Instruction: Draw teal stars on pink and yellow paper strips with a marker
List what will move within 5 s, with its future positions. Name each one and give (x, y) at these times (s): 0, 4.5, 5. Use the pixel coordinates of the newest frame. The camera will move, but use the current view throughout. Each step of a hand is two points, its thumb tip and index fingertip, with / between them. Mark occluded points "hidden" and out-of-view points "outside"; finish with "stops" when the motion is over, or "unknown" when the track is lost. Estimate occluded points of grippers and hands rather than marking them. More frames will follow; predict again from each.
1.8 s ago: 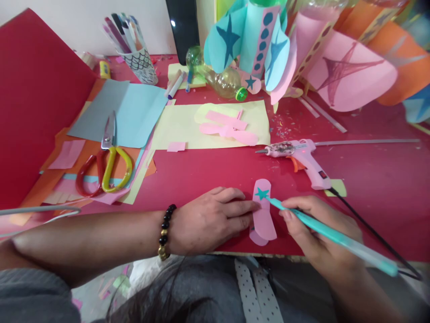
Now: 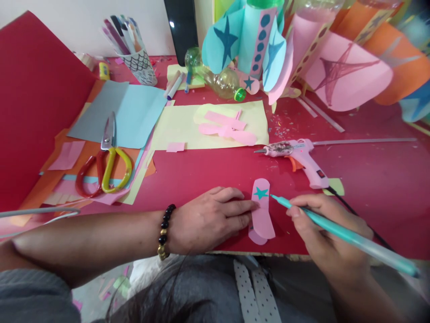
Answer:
pink paper strip with teal stars: (261, 209) (231, 175) (228, 156)
left hand: (242, 229)/(254, 220) (219, 176)/(238, 179) (208, 166)/(234, 167)

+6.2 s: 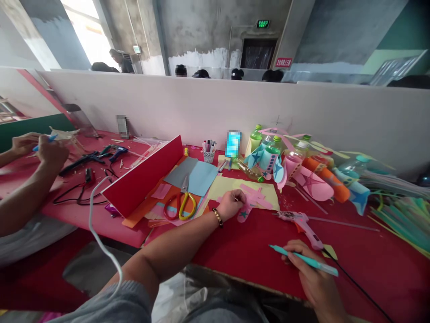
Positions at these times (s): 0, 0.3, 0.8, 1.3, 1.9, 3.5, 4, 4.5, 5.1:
teal marker: (304, 259) (302, 258) (301, 258) (301, 258) (302, 256) (256, 219) (255, 217) (248, 217) (248, 217)
pink paper strip with teal stars: (245, 208) (239, 203) (238, 210) (236, 211) (237, 205) (224, 190) stops
smartphone: (233, 144) (233, 144) (233, 144) (233, 144) (233, 144) (233, 144) (232, 145) (231, 134) (252, 171)
left hand: (241, 205)/(244, 202) (239, 201)/(237, 196) (242, 201)/(233, 201) (243, 191)/(246, 195) (239, 190)/(231, 195) unknown
right hand: (291, 253)/(287, 252) (287, 250)/(285, 249) (288, 246)/(282, 246) (290, 244)/(283, 245) (292, 244)/(283, 243) (261, 225)/(248, 214) (261, 227)/(247, 215) (262, 224)/(246, 208) (265, 179)/(265, 165)

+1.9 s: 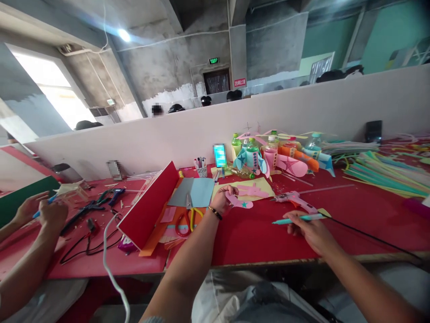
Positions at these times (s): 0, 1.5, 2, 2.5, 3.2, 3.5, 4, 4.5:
teal marker: (299, 219) (259, 210) (258, 209) (252, 210) stops
pink paper strip with teal stars: (239, 202) (225, 195) stops
smartphone: (220, 155) (220, 155) (220, 156) (216, 147) (241, 170) (243, 174) (226, 161) (217, 153)
right hand: (290, 214)/(285, 219) (266, 214)/(252, 209) (267, 216)/(252, 211) (266, 212)/(249, 204) (252, 171)/(250, 162) (256, 174)/(252, 166) (256, 178)/(255, 169) (255, 179)/(253, 171)

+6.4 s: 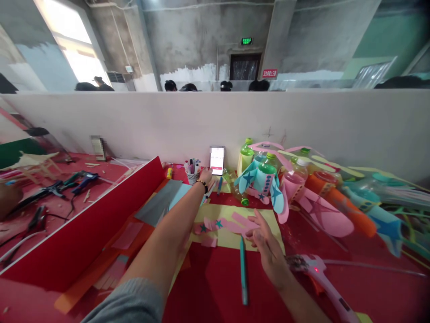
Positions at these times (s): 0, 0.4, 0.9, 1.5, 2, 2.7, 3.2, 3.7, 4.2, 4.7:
teal marker: (244, 269) (244, 269) (244, 269) (248, 273) (244, 260) (266, 224) (253, 237) (267, 313) outside outside
pink paper strip with teal stars: (210, 225) (210, 225) (210, 225) (210, 225) (208, 229) (206, 235) (204, 237) (199, 241) stops
left hand: (219, 166)/(216, 164) (212, 182)/(213, 177) (210, 216)/(203, 211) (203, 223)/(206, 211) (201, 224)/(210, 211) (205, 232)/(212, 217) (205, 226)/(210, 219) (193, 209)/(193, 208) (222, 244)/(216, 247) (229, 242)/(220, 255)
right hand: (257, 231)/(256, 211) (252, 234)/(248, 223) (241, 266)/(244, 258) (254, 280)/(244, 268) (254, 272)/(243, 255) (266, 237)/(262, 227) (256, 245)/(255, 229) outside (233, 321)/outside (260, 316)/(252, 317)

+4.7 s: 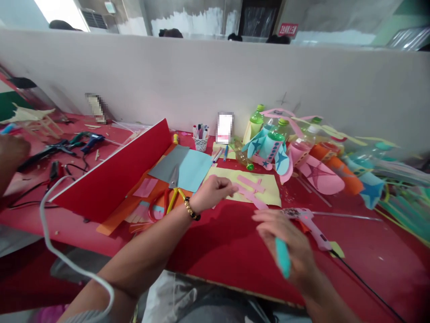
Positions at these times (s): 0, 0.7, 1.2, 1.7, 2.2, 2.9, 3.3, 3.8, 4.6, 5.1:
teal marker: (282, 255) (322, 227) (328, 219) (284, 198) (277, 204) (276, 209) (273, 209) (272, 209) (273, 209) (286, 214)
left hand: (241, 188)/(231, 199) (226, 172)/(224, 178) (252, 198)/(246, 200) (254, 216)/(248, 200) (258, 221)/(248, 203) (258, 219)/(252, 206) (258, 218)/(251, 208) (259, 218)/(252, 208) (259, 218)/(252, 206) (249, 201)/(250, 199)
right hand: (264, 233)/(259, 232) (321, 230)/(324, 231) (321, 208)/(319, 228) (282, 192)/(280, 211) (279, 198)/(279, 218) (281, 196)/(284, 215) (279, 197)/(283, 214) (277, 195)/(281, 214) (279, 195)/(282, 213) (280, 211)/(269, 220)

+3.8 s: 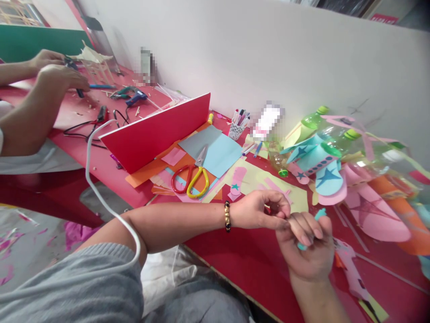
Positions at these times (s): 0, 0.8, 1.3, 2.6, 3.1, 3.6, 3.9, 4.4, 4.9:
teal marker: (312, 229) (313, 230) (342, 245) (348, 266) (349, 267) (342, 242) (342, 242) (264, 258) (256, 259)
left hand: (299, 234)/(287, 218) (297, 233)/(287, 216) (291, 211)/(285, 207) (290, 211)/(283, 205) (289, 210)/(283, 205) (292, 209)/(282, 206) (296, 208)/(283, 207) (281, 185)/(270, 197) (288, 217)/(286, 217)
right hand: (325, 217)/(321, 238) (328, 217)/(322, 238) (332, 238)/(309, 241) (309, 251)/(288, 248) (306, 247)/(286, 245) (333, 233)/(313, 241) (329, 234)/(310, 241) (259, 233)/(254, 227) (255, 235)/(248, 227)

